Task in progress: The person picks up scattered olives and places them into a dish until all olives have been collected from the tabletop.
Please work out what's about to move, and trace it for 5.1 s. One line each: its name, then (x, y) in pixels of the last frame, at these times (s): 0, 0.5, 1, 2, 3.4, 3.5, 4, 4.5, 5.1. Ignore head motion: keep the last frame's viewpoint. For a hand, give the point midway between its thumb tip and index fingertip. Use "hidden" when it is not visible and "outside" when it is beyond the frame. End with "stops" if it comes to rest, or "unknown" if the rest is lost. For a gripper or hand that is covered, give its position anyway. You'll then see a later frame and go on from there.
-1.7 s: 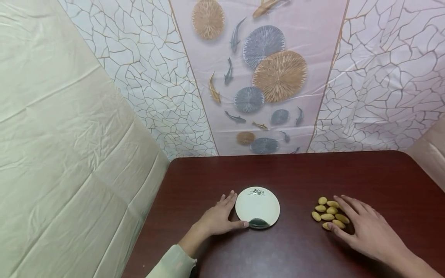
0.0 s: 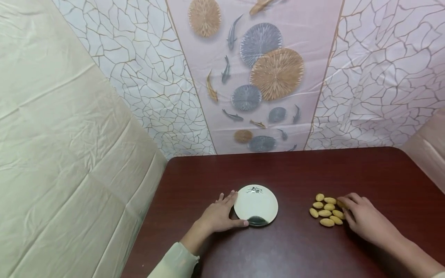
yellow-green olive: (341, 204) (343, 204) (343, 203) (318, 202) (282, 206) (280, 206) (275, 206) (273, 207) (271, 210)
right hand: (341, 206) (341, 205) (343, 206) (317, 203) (284, 206) (282, 206) (277, 207) (274, 206) (273, 210)

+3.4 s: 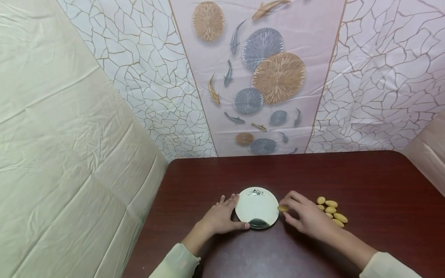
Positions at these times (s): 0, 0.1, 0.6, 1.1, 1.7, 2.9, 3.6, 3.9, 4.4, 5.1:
yellow-green olive: (283, 208) (282, 208) (276, 209) (274, 210) (273, 213) (268, 213) stops
right hand: (285, 209) (284, 209) (279, 210) (276, 209) (274, 213) (283, 212) (303, 211) (307, 212) (312, 215) (315, 215)

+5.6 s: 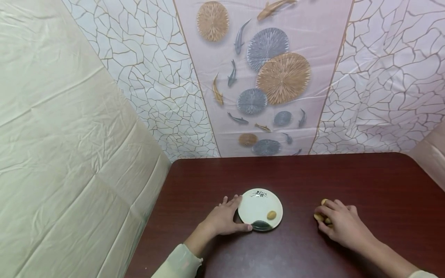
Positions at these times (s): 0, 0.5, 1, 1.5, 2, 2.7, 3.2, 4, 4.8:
yellow-green olive: (318, 218) (314, 215) (305, 212) (297, 210) (288, 210) (280, 210) (278, 209) (270, 207) (270, 207)
right hand: (319, 217) (316, 215) (307, 213) (299, 211) (290, 210) (283, 211) (281, 209) (284, 208) (293, 211)

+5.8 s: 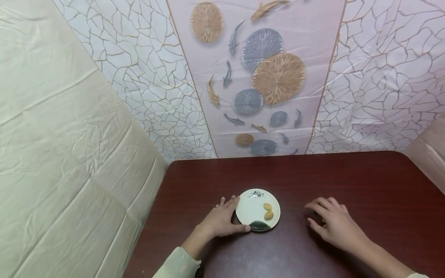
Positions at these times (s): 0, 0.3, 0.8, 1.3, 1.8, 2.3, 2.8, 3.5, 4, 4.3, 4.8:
yellow-green olive: (328, 219) (328, 219) (328, 219) (328, 219) (328, 219) (326, 219) (325, 218) (307, 214) (295, 217) (286, 217) (277, 219)
right hand: (309, 213) (316, 215) (322, 218) (325, 221) (329, 220) (329, 219) (327, 218) (312, 215) (297, 217) (291, 219) (281, 221)

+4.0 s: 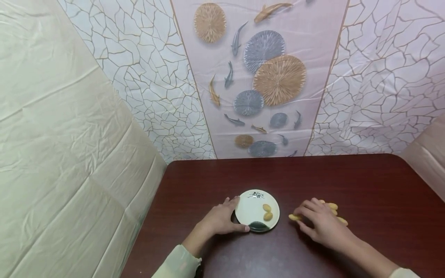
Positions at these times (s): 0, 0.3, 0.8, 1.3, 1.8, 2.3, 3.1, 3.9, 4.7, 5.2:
yellow-green olive: (294, 218) (285, 218) (277, 220) (272, 222) (268, 223) (265, 221) stops
right hand: (297, 217) (290, 220) (280, 222) (276, 223) (272, 223) (274, 221) (286, 218) (301, 218) (313, 218) (317, 220)

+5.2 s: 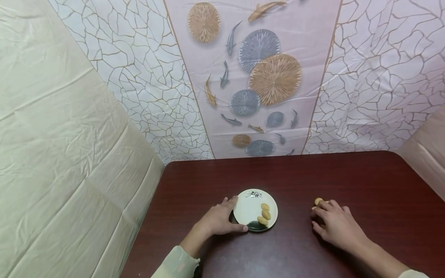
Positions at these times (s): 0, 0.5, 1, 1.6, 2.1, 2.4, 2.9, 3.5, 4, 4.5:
yellow-green olive: (325, 229) (325, 229) (325, 229) (325, 229) (318, 227) (312, 224) (303, 222) (293, 216) (284, 210) (280, 204)
right hand: (315, 219) (317, 225) (319, 227) (320, 228) (315, 226) (309, 225) (300, 222) (290, 216) (282, 210) (278, 205)

